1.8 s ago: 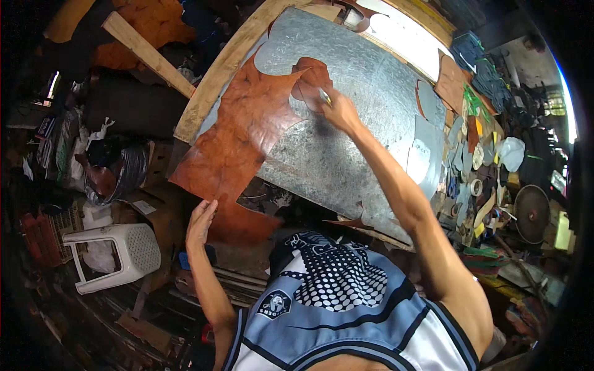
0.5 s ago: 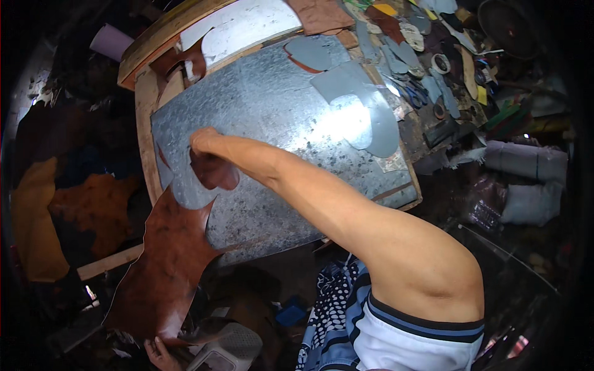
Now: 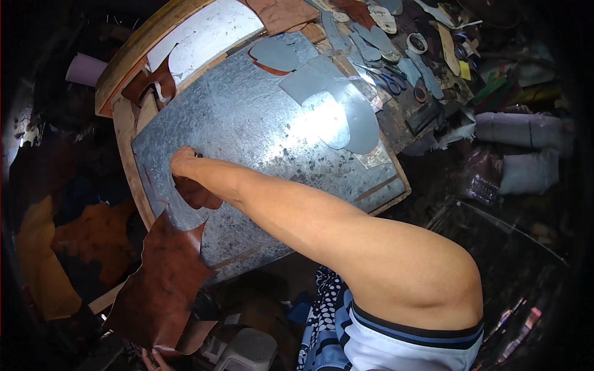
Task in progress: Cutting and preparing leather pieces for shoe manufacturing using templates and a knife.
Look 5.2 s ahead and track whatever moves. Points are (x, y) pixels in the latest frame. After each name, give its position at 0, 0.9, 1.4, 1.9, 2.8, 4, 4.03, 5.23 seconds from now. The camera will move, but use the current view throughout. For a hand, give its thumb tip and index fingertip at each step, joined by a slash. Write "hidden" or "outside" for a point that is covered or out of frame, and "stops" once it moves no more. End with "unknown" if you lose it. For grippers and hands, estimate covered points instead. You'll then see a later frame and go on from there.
large brown leather hide: (165, 274) (216, 175) (222, 182) (228, 189) (229, 173) (221, 183) stops
metal cutting knife with brass collar: hidden (403, 27) (327, 140) (345, 184) (399, 170) (388, 105) (394, 119) (318, 175)
stack of rounded brown leather cutouts: (197, 190) (389, 52) (382, 56) stops
grey tongue-shaped template: (276, 54) (276, 54) (276, 54) (276, 54) (276, 54) (349, 74) (361, 92) (285, 188)
left hand: (152, 348)/(146, 344) (150, 172)/(147, 165) (206, 211)/(195, 210) (204, 186)/(192, 178) (261, 186)/(232, 176) (261, 122)/(251, 127) (261, 102)/(249, 108) (206, 245)/(192, 244)
right hand: (183, 171)/(185, 164) (387, 38)/(388, 35) (322, 144)/(315, 128) (344, 191)/(337, 181) (385, 177)/(386, 167) (372, 82)/(374, 77) (381, 99)/(382, 95) (307, 185)/(298, 165)

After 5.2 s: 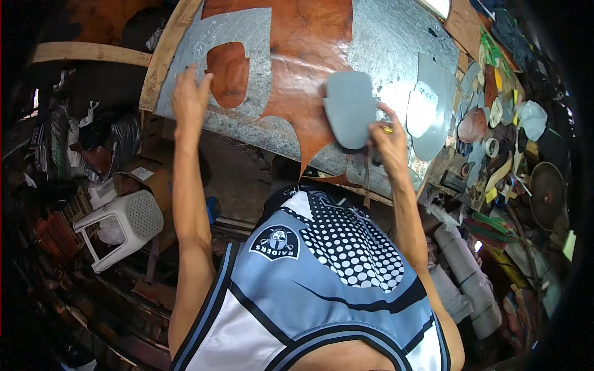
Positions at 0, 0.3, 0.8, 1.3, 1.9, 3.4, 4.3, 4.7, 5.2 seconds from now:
metal cutting knife with brass collar: (386, 131) (349, 113) (345, 145) (342, 146) (366, 196) (306, 116) (324, 151) (329, 151) (335, 143)
grey tongue-shaped template: (350, 109) (312, 106) (308, 107) stops
left hand: (214, 78)/(200, 66) (308, 135)/(289, 100) (302, 138)/(281, 103) (303, 142)/(283, 105) (306, 138)/(298, 119) (362, 134)/(342, 107) (312, 124)/(313, 109) (308, 126)/(314, 104) (309, 119)/(315, 103)
right hand: (372, 127)/(377, 107) (337, 116)/(337, 97) (343, 148)/(338, 121) (342, 149)/(334, 124) (363, 191)/(358, 180) (302, 127)/(301, 116) (325, 155)/(322, 142) (335, 157)/(328, 146) (346, 147)/(334, 137)

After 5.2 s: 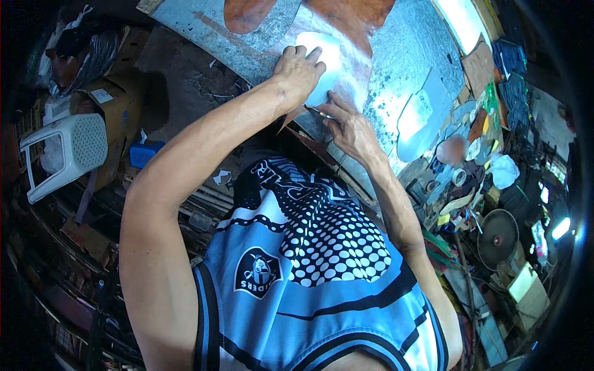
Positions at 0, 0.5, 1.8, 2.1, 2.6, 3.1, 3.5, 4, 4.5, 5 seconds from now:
metal cutting knife with brass collar: (321, 113) (330, 109) (331, 92) (340, 72) (343, 59) (348, 48) (307, 56) (297, 57) (310, 54) (297, 40)
left hand: (302, 80)/(314, 67) (294, 84)/(312, 67) (294, 103)/(314, 71) (297, 103)/(317, 73) (294, 104)/(316, 76) (297, 99)/(314, 77) (309, 99)/(313, 84) (307, 98)/(308, 88) (305, 99)/(309, 88) (305, 97)/(317, 78)
right hand: (332, 120)/(323, 106) (342, 113)/(328, 103) (345, 87)/(332, 87) (351, 67)/(339, 68) (352, 53)/(338, 55) (354, 46)/(339, 45) (315, 60)/(302, 52) (313, 58)/(298, 49) (317, 54)/(303, 47) (307, 32)/(294, 34)

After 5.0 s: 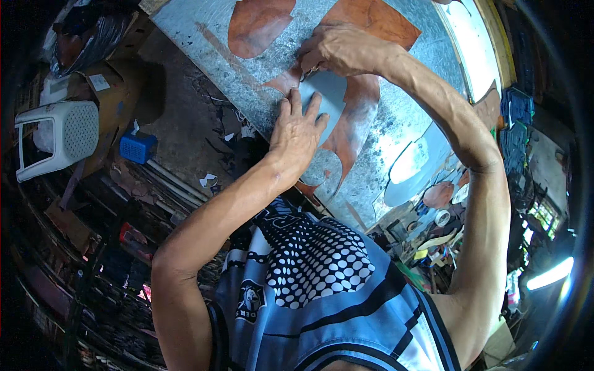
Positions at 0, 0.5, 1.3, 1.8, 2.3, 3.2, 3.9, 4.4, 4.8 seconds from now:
metal cutting knife with brass collar: (310, 70) (313, 66) (329, 59) (335, 65) (346, 77) (350, 93) (349, 94) (345, 108) (352, 105)
left hand: (306, 132)/(323, 113) (307, 131)/(323, 112) (305, 133)/(323, 113) (304, 131)/(323, 112) (300, 131)/(321, 112) (299, 128)/(321, 110) (298, 126)/(322, 107) (300, 128)/(324, 105) (296, 124)/(323, 105)
right hand: (322, 64)/(308, 63) (326, 59)/(312, 57) (334, 62)/(320, 57) (336, 68)/(323, 58) (352, 84)/(344, 70) (355, 99)/(353, 86) (352, 100)/(351, 92) (345, 113)/(348, 104) (360, 114)/(354, 102)

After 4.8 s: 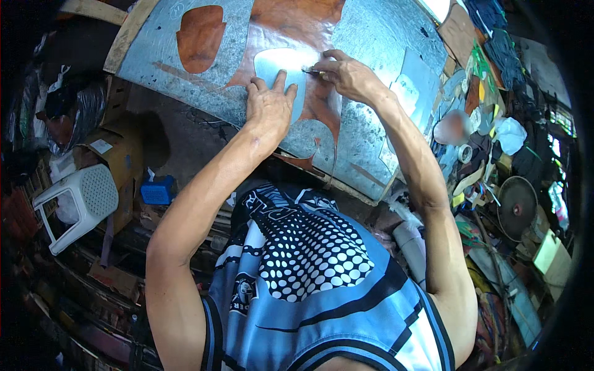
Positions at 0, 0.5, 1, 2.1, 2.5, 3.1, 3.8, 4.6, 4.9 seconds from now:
metal cutting knife with brass collar: (317, 72) (324, 73) (316, 101) (330, 128) (328, 127) (360, 112) (340, 104) (351, 90) (379, 95)
grey tongue-shaped template: (279, 83) (279, 83) (279, 83) (320, 78) (326, 76) (339, 79) (343, 77) (329, 78) (329, 78)
tongue-shaped brown leather piece: (200, 39) (200, 39) (200, 39) (200, 39) (200, 39) (200, 39) (204, 40) (177, 49) (193, 41)
tongue-shaped brown leather piece: hidden hidden hidden (284, 70) (259, 60) (193, 33) (179, 24) (188, 43) (207, 37)
left hand: (274, 110)/(291, 83) (276, 115)/(282, 88) (253, 94)/(235, 85) (246, 88)/(246, 87) (273, 88)/(280, 93) (268, 77)/(255, 62) (184, 32)/(189, 26) (190, 30)/(182, 21) (177, 16)/(177, 6)
right hand: (327, 76)/(319, 69) (329, 74)/(319, 65) (305, 104)/(302, 94) (330, 101)/(331, 99) (332, 100)/(333, 99) (354, 104)/(361, 105) (331, 98)/(335, 97) (349, 106)/(362, 97) (367, 102)/(373, 91)

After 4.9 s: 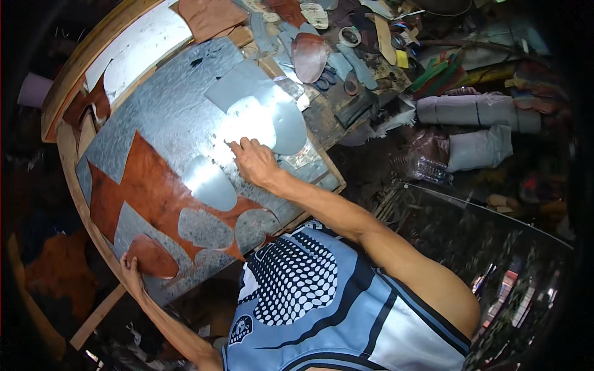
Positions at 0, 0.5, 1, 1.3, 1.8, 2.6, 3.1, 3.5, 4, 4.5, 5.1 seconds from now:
metal cutting knife with brass collar: (234, 148) (236, 179) stops
tongue-shaped brown leather piece: (153, 256) (164, 206) (184, 168) (181, 166) (167, 130) stops
tongue-shaped brown leather piece: (151, 256) (162, 203) (167, 173) (157, 182) (140, 150) stops
white marking pen: hidden (289, 94) (299, 79) (230, 151) (191, 107) (188, 114) (191, 120) (190, 117) stops
left hand: (130, 261)/(123, 256) (144, 196)/(139, 181) (200, 181)/(168, 170) (200, 178)/(172, 170) (185, 138)/(162, 137) (186, 139)/(165, 138) (164, 140)/(162, 122) (166, 137)/(164, 121) (176, 133)/(165, 140) (186, 138)/(164, 137) (186, 138)/(163, 137)
right hand: (237, 163)/(230, 151) (296, 105)/(296, 103) (290, 91)/(290, 89) (224, 158)/(224, 152) (181, 115)/(183, 116) (181, 119)/(183, 120) (182, 127)/(186, 127) (181, 124)/(184, 122) stops

